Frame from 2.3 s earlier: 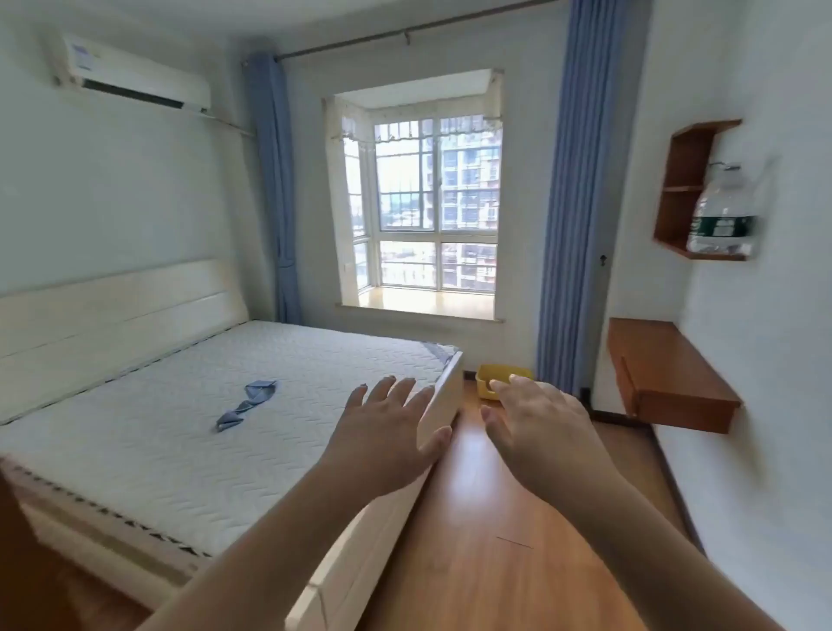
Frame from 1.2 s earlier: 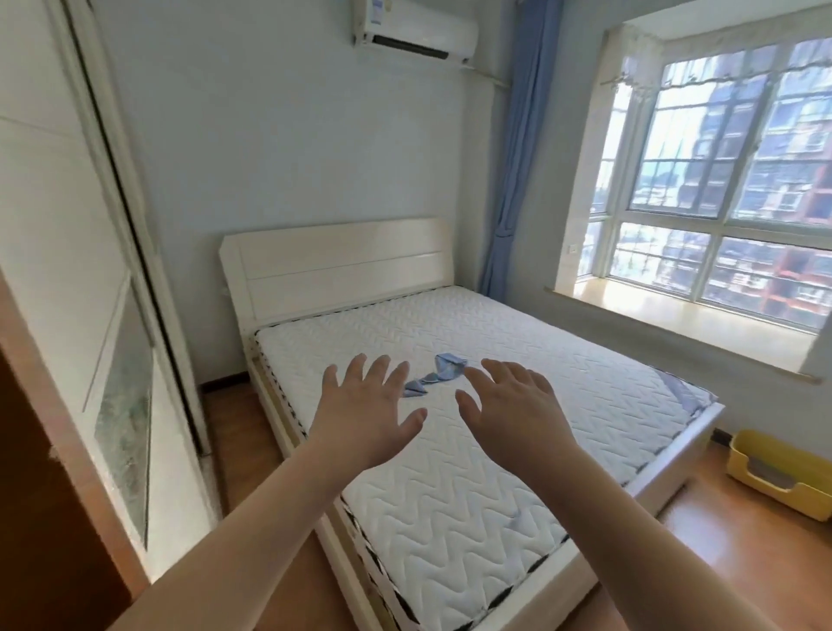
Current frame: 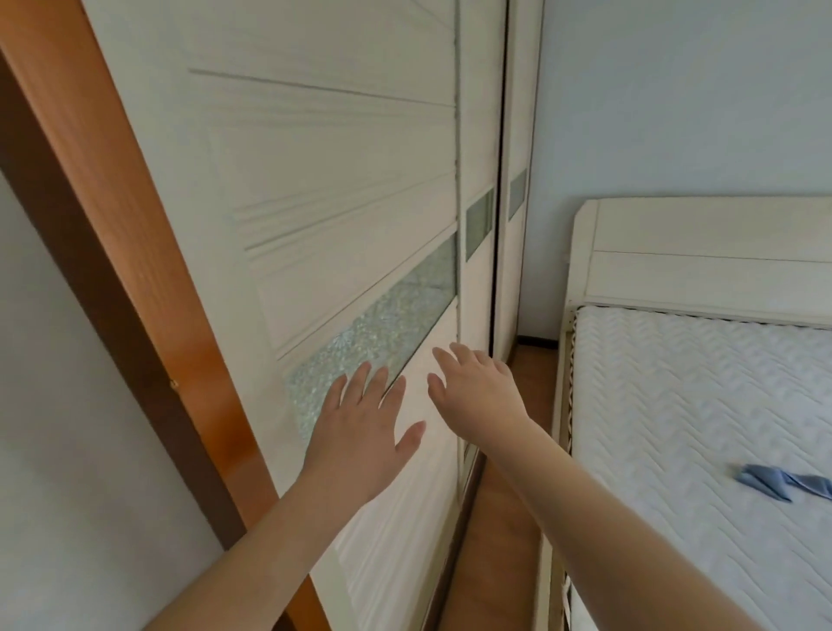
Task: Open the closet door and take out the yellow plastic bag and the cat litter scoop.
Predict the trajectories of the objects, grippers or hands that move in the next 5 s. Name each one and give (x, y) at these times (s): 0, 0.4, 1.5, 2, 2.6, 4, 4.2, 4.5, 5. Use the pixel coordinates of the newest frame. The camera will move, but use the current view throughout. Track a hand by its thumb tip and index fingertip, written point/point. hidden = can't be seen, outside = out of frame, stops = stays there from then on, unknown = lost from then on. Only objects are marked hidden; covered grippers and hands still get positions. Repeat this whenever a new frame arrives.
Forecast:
white sliding closet door with glittery strip: (387, 328) (387, 328) (411, 305) (435, 291) (433, 287) (468, 249) (472, 243) (475, 241) (469, 248)
left hand: (421, 418)/(404, 365) (392, 424)/(365, 398) (369, 431)/(351, 381) (367, 422)/(339, 368) (381, 434)/(331, 382) (441, 324)/(419, 288) (442, 329)/(424, 297) (414, 343)/(398, 313) (383, 421)/(361, 392)
right hand: (431, 370)/(436, 343) (390, 353)/(390, 327) (366, 335)/(388, 310) (358, 298)/(372, 246) (310, 309)/(325, 233) (410, 242)/(421, 195) (420, 236)/(430, 192) (425, 256)/(425, 221) (420, 380)/(407, 350)

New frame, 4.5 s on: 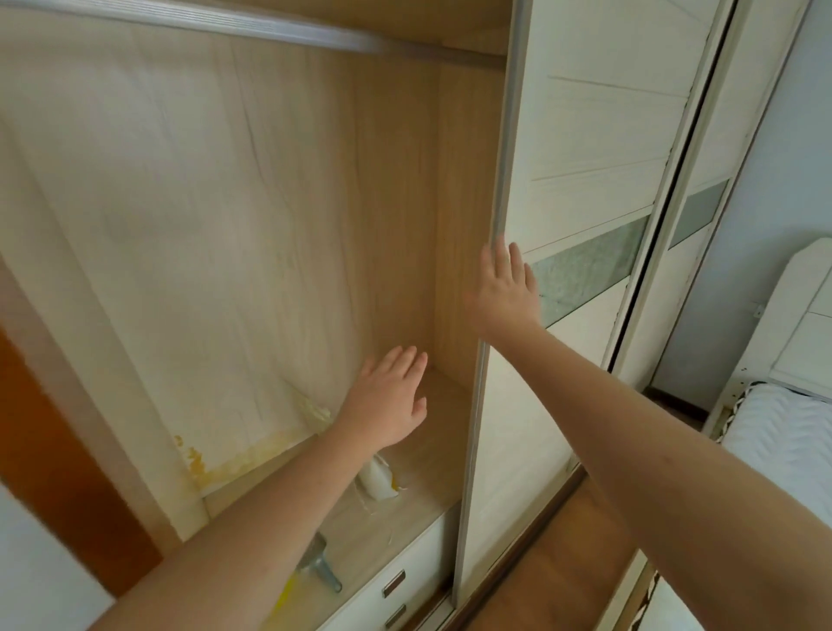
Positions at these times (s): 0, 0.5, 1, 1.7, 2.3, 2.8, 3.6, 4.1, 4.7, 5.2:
yellow plastic bag: (282, 597) (282, 597) (282, 597) (282, 597) (282, 597) (282, 597) (266, 520) (314, 473) (310, 557) outside
gray-blue cat litter scoop: (316, 557) (316, 557) (316, 557) (316, 557) (316, 557) (316, 557) (314, 543) (357, 525) (384, 579) (450, 626)
left hand: (426, 392)/(423, 347) (340, 480)/(336, 431) (305, 563)/(305, 504) (290, 579)/(289, 518) (322, 549)/(312, 509) (291, 572)/(270, 538) (279, 563)/(260, 562) (312, 541)/(299, 522) (318, 623)/(323, 574) outside
right hand: (475, 286)/(489, 240) (408, 444)/(411, 399) (338, 544)/(344, 491) (333, 570)/(332, 522) (335, 525)/(329, 496) (330, 555)/(317, 532) (332, 560)/(332, 565) (362, 554)/(361, 557) (355, 599)/(350, 618) outside

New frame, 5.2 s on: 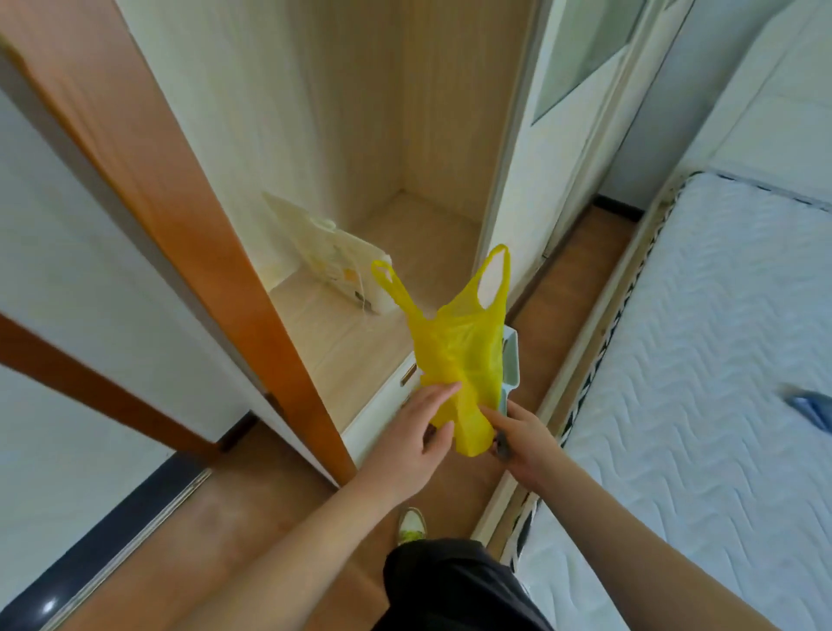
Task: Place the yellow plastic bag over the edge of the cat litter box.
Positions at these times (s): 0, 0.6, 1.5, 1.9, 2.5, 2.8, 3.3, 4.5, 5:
yellow plastic bag: (460, 364) (489, 364) outside hidden hidden hidden hidden hidden hidden
gray-blue cat litter scoop: (510, 364) (548, 353) outside hidden hidden hidden hidden hidden hidden
left hand: (454, 420)/(462, 380) (436, 328)/(443, 336) outside unknown
right hand: (474, 403)/(471, 401) (512, 406)/(504, 400) outside unknown

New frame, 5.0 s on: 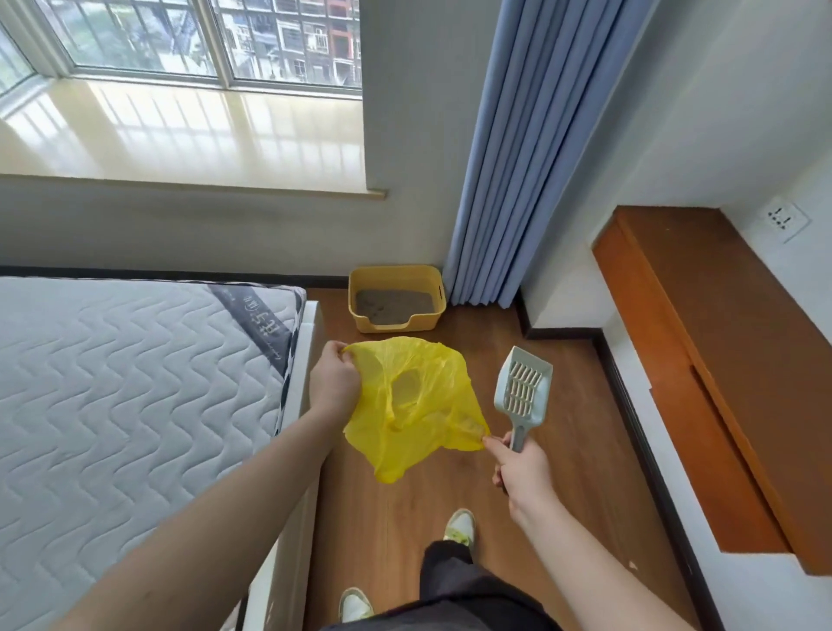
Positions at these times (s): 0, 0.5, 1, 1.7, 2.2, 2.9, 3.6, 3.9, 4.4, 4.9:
yellow plastic bag: (410, 403) (454, 328) (465, 310) (405, 268) (395, 260) (414, 264) (396, 338) (390, 350) stops
gray-blue cat litter scoop: (523, 390) (513, 263) (489, 240) (431, 223) (419, 227) (426, 224) (407, 314) (403, 337) (404, 344) (409, 340)
left hand: (345, 350)/(350, 352) (465, 303)/(460, 300) (422, 297)/(435, 290) (361, 267)/(354, 272) (368, 240)/(362, 253) (380, 272)/(387, 259) (376, 338)/(381, 334) (367, 350)/(376, 336) (365, 346)/(362, 332) (375, 346)/(369, 334)
right hand: (484, 441)/(504, 449) (484, 310)/(499, 303) (493, 285)/(500, 282) (449, 258)/(435, 259) (434, 252)/(421, 252) (438, 244)/(427, 245) (421, 325)/(412, 325) (420, 338)/(413, 337) (423, 339)/(414, 333) (427, 337)/(421, 335)

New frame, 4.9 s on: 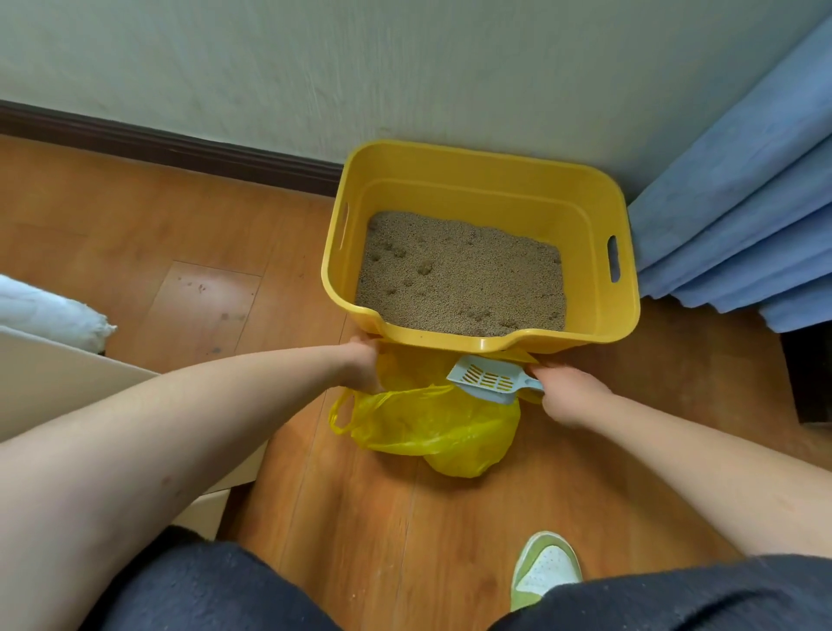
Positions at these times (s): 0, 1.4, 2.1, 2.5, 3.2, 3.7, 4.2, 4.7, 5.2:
yellow plastic bag: (435, 416) (424, 417) (431, 403) (439, 404) (426, 407) (425, 415) (422, 401) stops
gray-blue cat litter scoop: (489, 380) (465, 460) (486, 388) (478, 385) (478, 367) (496, 402) (437, 461) (479, 404) (484, 421)
left hand: (389, 385)/(380, 339) (407, 392)/(381, 331) (356, 365)/(377, 341) (411, 416)/(398, 395) (366, 441)/(377, 434) (390, 397)/(399, 385) (374, 421)/(418, 379) (361, 409)/(400, 364) (415, 431)/(413, 394)
right hand: (548, 390)/(527, 370) (510, 441)/(516, 442) (522, 386)/(521, 388) (509, 385)/(513, 386) (506, 362)/(512, 362) (545, 399)/(539, 385) (493, 458)/(466, 427) (510, 406)/(507, 407) (537, 425)/(511, 403)

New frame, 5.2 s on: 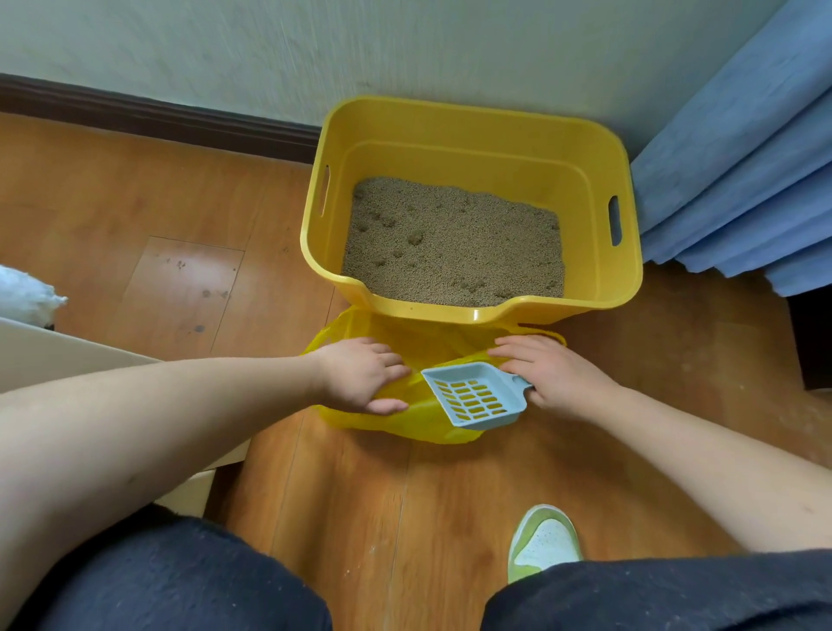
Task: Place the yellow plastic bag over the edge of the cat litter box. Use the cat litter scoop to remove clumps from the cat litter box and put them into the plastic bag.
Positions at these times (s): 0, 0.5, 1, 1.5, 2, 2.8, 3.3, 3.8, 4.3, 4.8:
yellow plastic bag: (413, 380) (423, 389) (420, 371) (424, 373) (432, 389) (423, 371) stops
gray-blue cat litter scoop: (477, 396) (452, 362) (454, 337) (443, 346) (473, 210) (538, 279) (507, 284) (468, 286) (471, 260) (478, 256)
left hand: (404, 407)/(403, 369) (404, 402)/(416, 364) (426, 413)/(463, 410) (430, 429)/(456, 385) (450, 379)/(446, 360) (383, 252)/(382, 214) stops
right hand: (532, 398)/(504, 376) (489, 368)/(501, 377) (508, 342)/(497, 343) (482, 349)/(488, 362) (519, 254)/(507, 245) (570, 264)/(555, 256) (535, 289)/(521, 269) (494, 288)/(483, 272) (515, 274)/(505, 257) (525, 271)/(513, 252)

